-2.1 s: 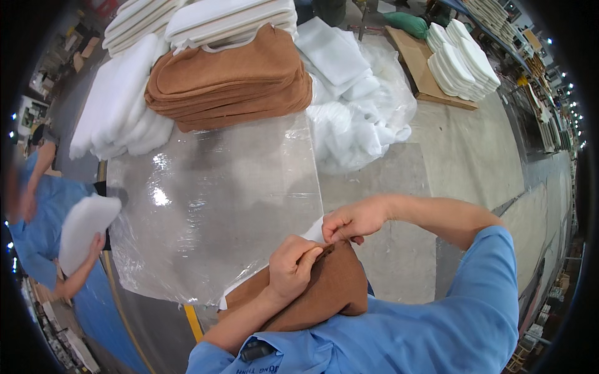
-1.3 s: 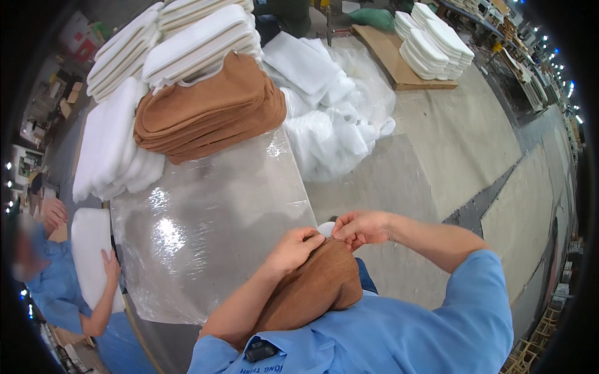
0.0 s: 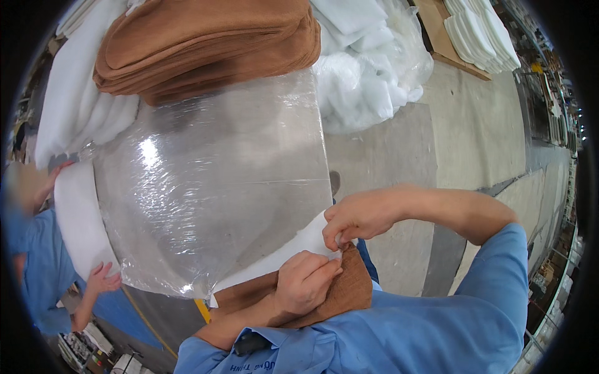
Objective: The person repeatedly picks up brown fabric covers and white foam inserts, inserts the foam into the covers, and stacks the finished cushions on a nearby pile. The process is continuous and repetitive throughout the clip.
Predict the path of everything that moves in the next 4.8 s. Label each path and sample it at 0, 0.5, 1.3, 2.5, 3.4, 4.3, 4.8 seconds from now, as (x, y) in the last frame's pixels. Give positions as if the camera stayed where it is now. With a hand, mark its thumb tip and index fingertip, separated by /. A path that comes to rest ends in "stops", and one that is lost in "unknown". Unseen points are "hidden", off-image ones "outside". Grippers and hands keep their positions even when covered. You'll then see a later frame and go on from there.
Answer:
brown fabric cushion cover with white foam insert: (323, 299) (318, 299) (314, 297) (308, 284) (321, 236) (335, 241) (332, 248)
left hand: (339, 271)/(339, 262) (335, 258)/(333, 253) (320, 249)/(317, 248) (333, 245)/(326, 240) (328, 228)/(324, 220) (335, 225)/(336, 224) (336, 213)/(328, 214)
right hand: (343, 243)/(338, 247) (359, 238)/(354, 237) (350, 244)/(345, 244) (340, 232)/(339, 231) (331, 212)/(333, 215) (337, 219)/(339, 221) (344, 205)/(349, 205)

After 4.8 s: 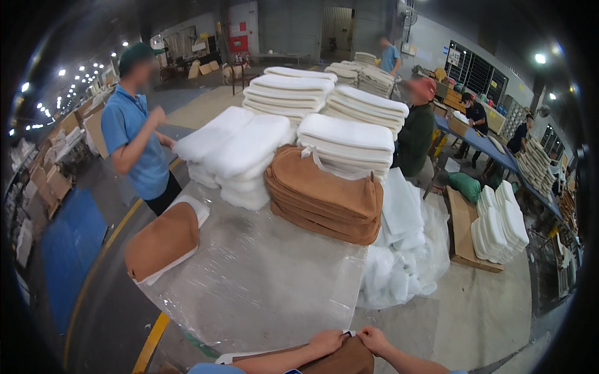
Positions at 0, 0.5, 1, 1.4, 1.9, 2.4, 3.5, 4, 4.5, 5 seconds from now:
brown fabric cushion cover with white foam insert: (332, 362) (326, 367) (318, 366) (329, 371) (331, 373) (333, 369) (327, 373) (341, 358) (323, 363) (316, 352)
left hand: (349, 334)/(340, 338) (342, 329)/(336, 335) (340, 327)/(331, 332) (364, 336)/(354, 339) (358, 339)/(346, 345) (360, 341)/(348, 344) (350, 340)/(347, 339) (361, 340)/(361, 342) (354, 341)/(349, 345) (275, 348)/(276, 343)
right hand: (355, 334)/(358, 337) (349, 333)/(349, 336) (343, 328)/(344, 334) (367, 337)/(365, 341) (356, 344)/(356, 348) (359, 343)/(358, 347) (336, 353)/(330, 354) (394, 345)/(380, 335) (372, 341)/(359, 341) (366, 333)/(351, 336)

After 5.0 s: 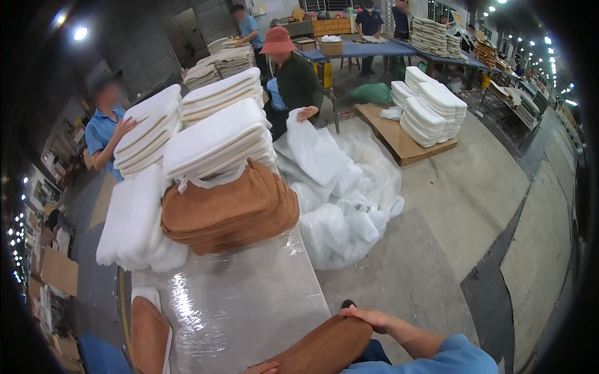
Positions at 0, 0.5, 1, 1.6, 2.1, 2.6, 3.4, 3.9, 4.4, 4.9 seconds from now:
brown fabric cushion cover with white foam insert: (316, 350) (301, 356) (237, 337) (257, 346) (292, 360) (311, 354) (303, 351) (301, 350) (316, 356) (318, 354)
left hand: (279, 369)/(280, 361) (249, 369)/(252, 363) outside/(214, 355) outside/(227, 351) outside/(257, 363) (309, 370)/(308, 333) (339, 335)/(335, 324) (344, 331)/(337, 323) (361, 330)/(350, 328) (353, 316)/(344, 319)
right hand: (348, 307)/(340, 313) (341, 319)/(343, 331) (323, 331)/(320, 297) (332, 328)/(337, 315) (343, 321)/(338, 323) (329, 341)/(331, 333) (332, 332)/(324, 332) (337, 328)/(325, 329) (355, 325)/(339, 325) (349, 316)/(338, 321)

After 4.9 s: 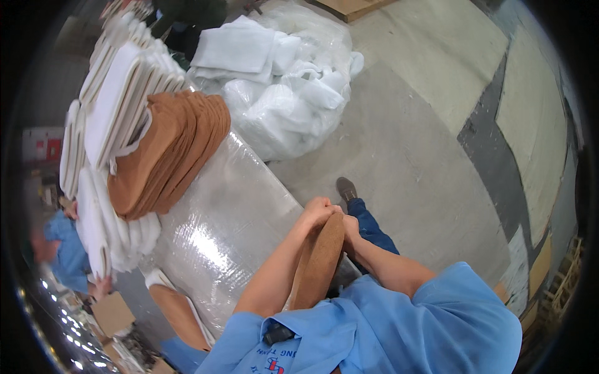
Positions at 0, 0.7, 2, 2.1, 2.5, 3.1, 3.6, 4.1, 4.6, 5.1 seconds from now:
brown fabric cushion cover with white foam insert: (318, 262) (355, 266) (341, 262) (333, 265) (319, 277) (318, 263) (317, 264) (314, 264) (314, 270) (318, 270)
left hand: (340, 206)/(331, 213) (362, 207)/(358, 213) (337, 200)/(334, 201) (321, 212)/(323, 211) (290, 267)/(296, 269) (278, 267)/(281, 266) (293, 284)/(295, 281) (275, 275)/(285, 278) (294, 293)/(303, 296) (287, 293)/(298, 297)
right hand: (337, 206)/(328, 215) (357, 217)/(351, 220) (327, 207)/(320, 210) (326, 199)/(318, 212) (294, 206)/(306, 225) (292, 242)/(285, 225) (274, 238)/(281, 230) (266, 241)/(276, 233) (273, 241)/(276, 229) (272, 233)/(277, 226)

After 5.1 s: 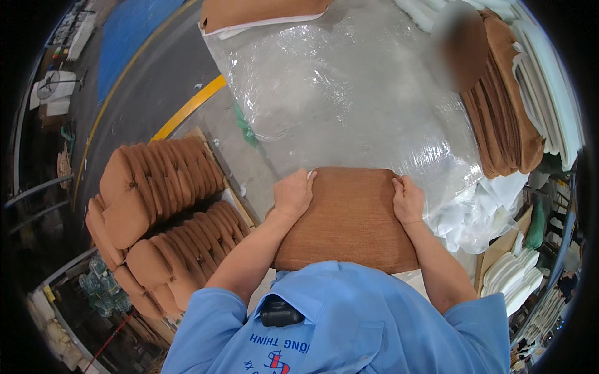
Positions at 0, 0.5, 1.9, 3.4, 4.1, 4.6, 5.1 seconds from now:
brown fabric cushion cover with white foam insert: (346, 222) (346, 218) (351, 219) (338, 220) (337, 214) (340, 209) (344, 221)
left hand: (315, 172)/(303, 181) (306, 186)/(298, 187) (271, 203)/(280, 198) (320, 206)/(316, 200) (321, 182)/(312, 179) (320, 163)/(308, 168) (257, 229)/(260, 223)
right hand: (395, 180)/(397, 183) (400, 187)/(405, 186) (439, 198)/(414, 200) (344, 261)/(325, 235) (346, 178)/(351, 175) (343, 164)/(346, 162) (432, 199)/(427, 210)

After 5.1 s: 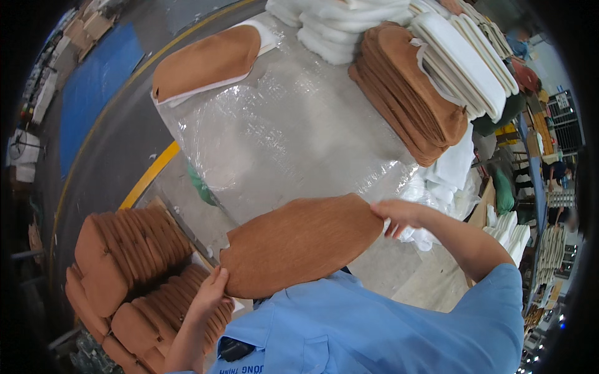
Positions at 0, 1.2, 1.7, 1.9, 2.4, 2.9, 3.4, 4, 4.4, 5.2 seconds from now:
brown fabric cushion cover with white foam insert: (299, 245) (307, 252) (299, 246) (299, 247) (306, 247) (296, 243) (299, 185) (307, 195) (297, 199) (297, 177)
left hand: (225, 270)/(228, 267) (227, 249)/(239, 260) (237, 275)/(231, 280) (246, 271)/(239, 270) (230, 251)/(241, 262) (209, 222)/(227, 229) (219, 97)/(249, 99) (264, 113)/(287, 112) (265, 115)/(274, 122) (268, 116)/(266, 123)
right hand: (372, 201)/(374, 214) (350, 199)/(351, 216) (362, 228)/(365, 237) (353, 222)/(358, 227) (348, 201)/(352, 216) (366, 189)/(355, 201) (346, 268)/(346, 231) (280, 100)/(279, 105) (275, 96)/(273, 104) (284, 111)/(278, 105)

